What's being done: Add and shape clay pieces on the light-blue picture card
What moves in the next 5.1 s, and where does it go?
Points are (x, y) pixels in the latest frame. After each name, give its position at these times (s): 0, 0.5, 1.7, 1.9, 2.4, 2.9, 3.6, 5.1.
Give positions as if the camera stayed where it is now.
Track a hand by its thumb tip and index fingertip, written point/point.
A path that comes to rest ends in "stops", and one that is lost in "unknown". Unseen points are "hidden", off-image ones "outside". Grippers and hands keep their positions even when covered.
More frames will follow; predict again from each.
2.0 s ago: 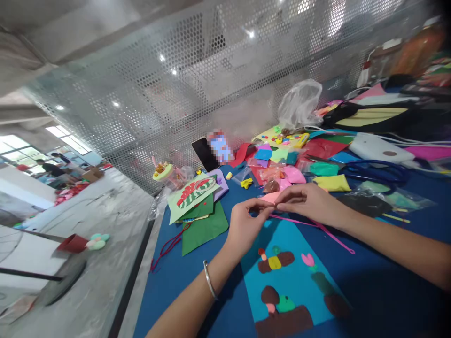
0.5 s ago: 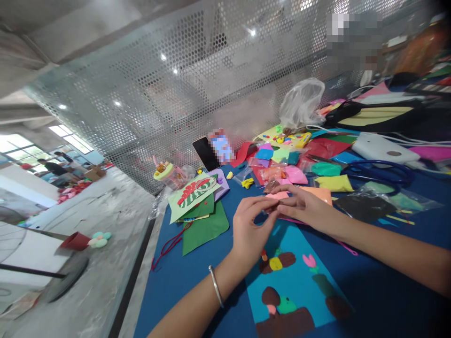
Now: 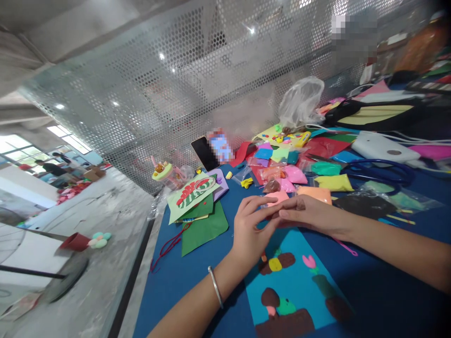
small brown clay piece: (276, 215) (276, 211) (275, 202) (275, 207) (274, 215) (278, 214) (290, 226) (293, 233)
left hand: (284, 217)/(286, 208) (286, 217)/(281, 202) (275, 205)/(273, 202) (275, 207)/(270, 198) (282, 218)/(284, 208) (287, 220)/(283, 207) (297, 234)/(295, 222) (294, 237)/(293, 233)
right hand: (276, 215)/(268, 219) (282, 204)/(267, 216) (275, 204)/(272, 205) (275, 205)/(273, 206) (274, 213)/(266, 218) (285, 212)/(280, 217) (303, 212)/(299, 217) (298, 223)/(293, 219)

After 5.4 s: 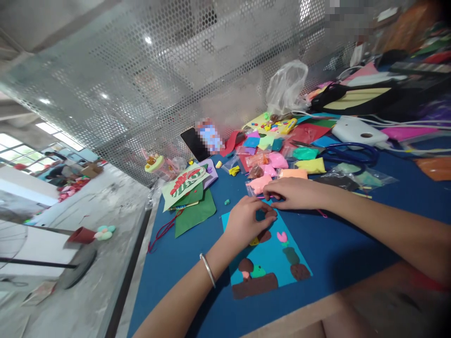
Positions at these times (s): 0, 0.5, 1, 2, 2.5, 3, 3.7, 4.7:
left hand: (273, 219)/(272, 215) (248, 215)/(254, 213) (260, 215)/(258, 214) (268, 231)/(270, 211) (266, 239)/(274, 214) (273, 219)/(269, 211) (265, 219)/(268, 209) (275, 235)/(275, 216)
right hand: (274, 204)/(269, 201) (266, 193)/(250, 188) (254, 204)/(242, 193) (287, 236)/(271, 204) (287, 247)/(268, 215) (274, 216)/(268, 212) (287, 217)/(270, 208) (289, 227)/(272, 212)

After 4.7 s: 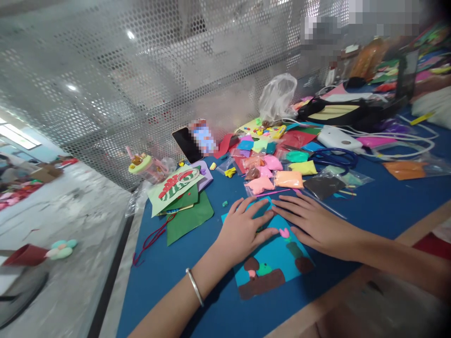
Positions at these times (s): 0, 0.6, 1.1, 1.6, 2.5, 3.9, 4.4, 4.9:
left hand: (279, 234)/(276, 215) (276, 224)/(277, 211) (270, 217)/(272, 205) (264, 218)/(268, 211) (278, 239)/(271, 212) (271, 218)/(269, 214) (266, 221)/(266, 213) (259, 211)/(259, 200)
right hand: (290, 225)/(272, 211) (288, 227)/(272, 210) (294, 224)/(270, 217) (294, 225)/(272, 218) (298, 216)/(274, 199) (303, 200)/(294, 186) (306, 199)/(293, 181) (318, 192)/(305, 179)

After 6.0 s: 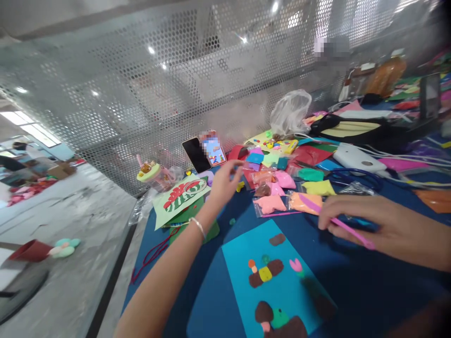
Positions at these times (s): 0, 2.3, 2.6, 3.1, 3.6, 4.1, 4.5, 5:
pink plastic sculpting tool: (335, 221) (286, 216) (290, 217) (293, 219) (292, 220) (293, 218) stops
right hand: (330, 230)/(323, 233) (281, 219)/(285, 231) (285, 219)/(287, 230) (286, 223)/(285, 231) (286, 222)/(284, 230) (288, 221)/(284, 228) (290, 220)/(286, 228) (291, 219)/(289, 228)

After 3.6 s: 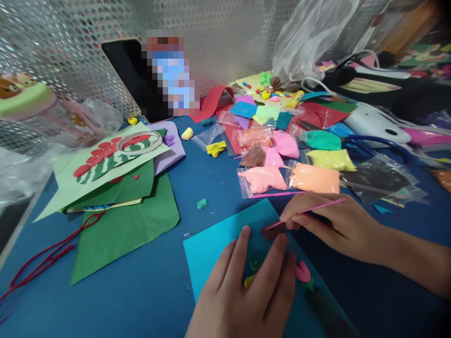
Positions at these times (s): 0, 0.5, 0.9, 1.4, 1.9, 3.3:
pink plastic sculpting tool: (305, 213) (307, 210) (306, 208) (307, 208) (308, 208) (319, 200)
left hand: (276, 291)/(291, 263) (272, 287)/(288, 262) (277, 291)/(288, 260) (273, 284)/(286, 257) (273, 284)/(287, 258) (266, 287)/(287, 260)
right hand: (295, 216)/(289, 229) (297, 214)/(288, 225) (299, 211)/(291, 223) (300, 210)/(296, 224) (302, 209)/(296, 222) (304, 205)/(298, 216)

